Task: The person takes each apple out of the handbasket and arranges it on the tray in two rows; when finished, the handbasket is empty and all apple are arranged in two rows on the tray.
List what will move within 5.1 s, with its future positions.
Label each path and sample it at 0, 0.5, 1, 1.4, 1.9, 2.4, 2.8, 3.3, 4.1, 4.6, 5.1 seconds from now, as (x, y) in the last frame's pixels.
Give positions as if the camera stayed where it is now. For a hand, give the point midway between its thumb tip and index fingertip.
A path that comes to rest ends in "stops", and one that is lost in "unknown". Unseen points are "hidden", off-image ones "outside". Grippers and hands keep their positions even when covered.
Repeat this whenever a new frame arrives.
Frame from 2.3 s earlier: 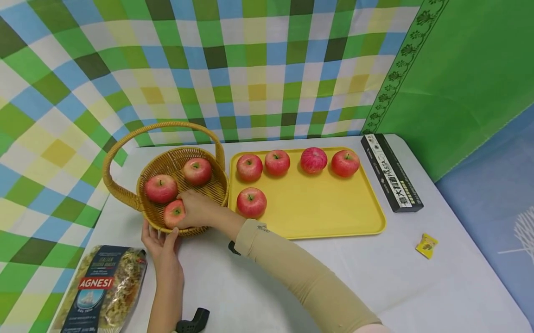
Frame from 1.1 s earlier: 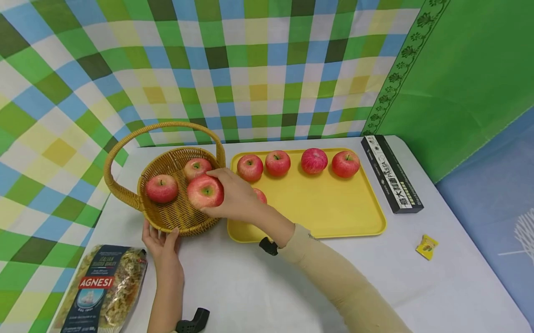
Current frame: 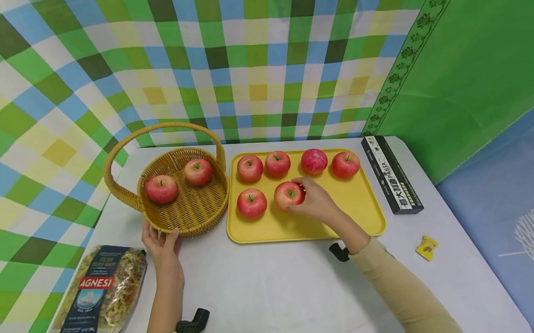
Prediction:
red apple: (198, 172) (198, 172) (198, 172) (198, 172) (198, 172) (198, 172) (196, 171) (195, 171) (191, 173) (179, 181) (220, 186)
right hand: (293, 195) (290, 195) (289, 196) (285, 186) (228, 179) (199, 177) (199, 169) (199, 168) (196, 172) (184, 180) (226, 186)

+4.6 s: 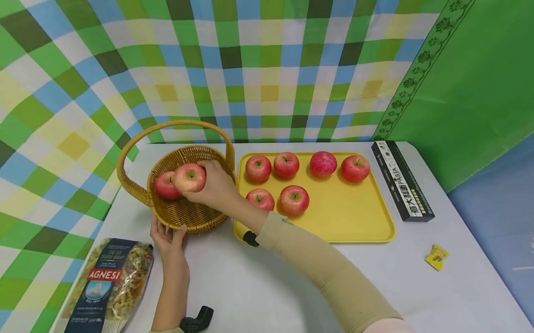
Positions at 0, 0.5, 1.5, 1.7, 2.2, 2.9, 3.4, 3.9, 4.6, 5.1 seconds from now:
red apple: (189, 179) (230, 186) (334, 199) stops
right hand: (194, 178) (235, 186) (341, 198) (340, 200) (338, 199) (329, 182) (258, 180) (220, 182) (192, 176) (186, 176)

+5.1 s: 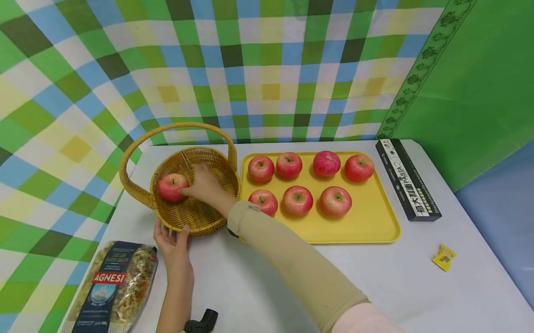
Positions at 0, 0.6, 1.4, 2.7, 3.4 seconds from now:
red apple: (174, 188) (172, 187) (170, 190) (354, 167) (375, 201)
right hand: (188, 177) (186, 180) (175, 191) (361, 169) (383, 202)

